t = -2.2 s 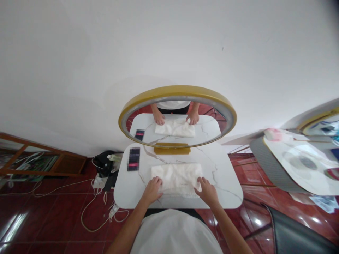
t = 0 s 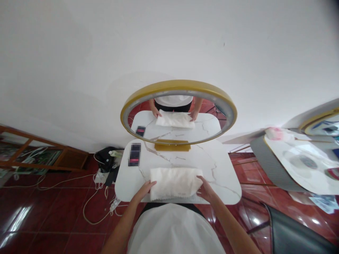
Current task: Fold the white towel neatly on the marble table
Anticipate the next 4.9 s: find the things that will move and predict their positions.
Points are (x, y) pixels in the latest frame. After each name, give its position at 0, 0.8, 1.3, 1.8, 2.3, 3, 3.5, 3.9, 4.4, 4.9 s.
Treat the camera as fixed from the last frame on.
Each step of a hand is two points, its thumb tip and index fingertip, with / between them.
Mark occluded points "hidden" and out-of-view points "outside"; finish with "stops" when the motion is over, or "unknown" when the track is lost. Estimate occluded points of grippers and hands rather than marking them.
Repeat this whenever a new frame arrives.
white towel: (176, 183) (176, 185) (175, 185) (176, 184) (176, 182) (174, 165) (174, 163) (175, 165) (174, 184) (174, 186)
left hand: (156, 184)/(156, 184) (156, 183)/(156, 181) (156, 180)/(157, 173) (169, 189)/(170, 175) (167, 189)/(168, 175) (168, 169)/(169, 159) (169, 167)/(169, 157) (168, 169)/(169, 159) (166, 192)/(167, 179) (162, 193)/(166, 182)
right hand: (196, 177)/(194, 181) (199, 191)/(197, 187) (195, 187)/(195, 176) (176, 192)/(178, 175) (177, 188)/(178, 172) (176, 168)/(176, 157) (174, 167)/(176, 155) (175, 169)/(177, 158) (176, 194)/(177, 175) (174, 198)/(176, 178)

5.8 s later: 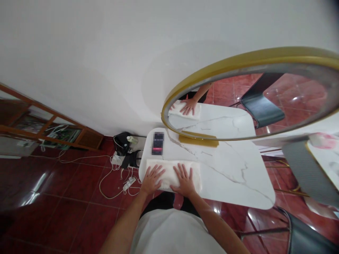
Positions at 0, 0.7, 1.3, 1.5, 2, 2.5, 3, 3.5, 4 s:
white towel: (172, 175) (170, 175) (205, 181) (216, 181) (225, 170) (225, 160) (226, 162) (245, 191) (249, 181)
left hand: (160, 180)/(165, 170) (160, 179)/(164, 169) (195, 183)/(199, 173) (206, 184)/(210, 174) (215, 174)/(218, 164) (216, 165)/(219, 155) (217, 166)/(219, 157) (233, 200)/(238, 186) (241, 188)/(249, 180)

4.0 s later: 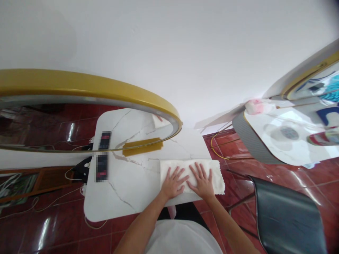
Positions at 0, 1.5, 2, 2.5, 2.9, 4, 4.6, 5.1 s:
white towel: (191, 176) (181, 159) (165, 179) (156, 187) (142, 198) (146, 170) (147, 171) (147, 176)
left hand: (184, 186)/(189, 176) (175, 164)/(176, 156) unknown
right hand: (190, 180)/(191, 166) (180, 161)/(181, 149) (165, 182)/(167, 169) (157, 187)/(159, 175) (144, 202)/(144, 187) unknown

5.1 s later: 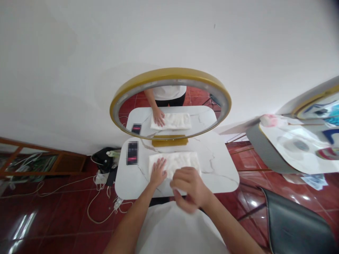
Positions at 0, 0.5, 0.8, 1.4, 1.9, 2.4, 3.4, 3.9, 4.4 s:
white towel: (174, 165) (175, 178) (177, 183) (172, 159) (175, 179) (172, 161) (156, 179) (139, 182) (158, 179)
left hand: (164, 172)/(166, 160) (164, 185)/(166, 171) (164, 195)/(167, 179) (161, 166)/(164, 154) (161, 187)/(165, 172) (161, 168)/(164, 156) (144, 188)/(147, 175) (127, 191)/(130, 178) (147, 187)/(149, 173)
right hand: (178, 195)/(174, 192) (177, 187)/(176, 172) (180, 192)/(178, 177) (175, 164)/(173, 153) (177, 187)/(176, 173) (175, 167)/(173, 155) (158, 187)/(157, 172) (140, 191)/(140, 174) (163, 187)/(160, 173)

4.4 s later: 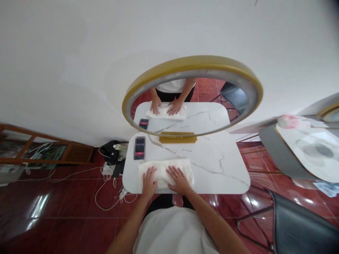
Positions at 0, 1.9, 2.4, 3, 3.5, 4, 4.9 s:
white towel: (165, 176) (224, 145) (218, 158) (192, 171) (178, 176) (177, 156) (181, 160)
right hand: (171, 184)/(168, 170) (224, 149)/(224, 140) (217, 165)/(220, 155) (194, 179)/(192, 168) (181, 186)/(180, 171) (179, 163)/(178, 151) (187, 166)/(183, 155)

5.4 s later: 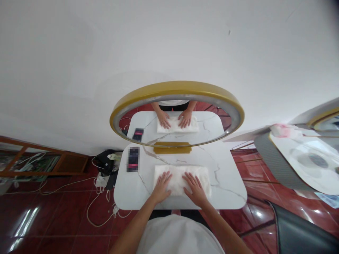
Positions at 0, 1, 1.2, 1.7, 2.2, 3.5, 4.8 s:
white towel: (181, 181) (218, 173) (217, 162) (216, 154) (215, 177) (143, 192) (187, 175)
left hand: (170, 192)/(172, 175) (205, 181)/(208, 167) (205, 170)/(206, 157) (205, 159)/(206, 148) (203, 185)/(206, 172) (132, 200)/(136, 186) (168, 178)/(171, 174)
right hand: (186, 188)/(183, 177) (222, 179)/(220, 168) (221, 166)/(218, 156) (217, 156)/(217, 147) (218, 184)/(217, 172) (152, 201)/(147, 187) (184, 181)/(180, 168)

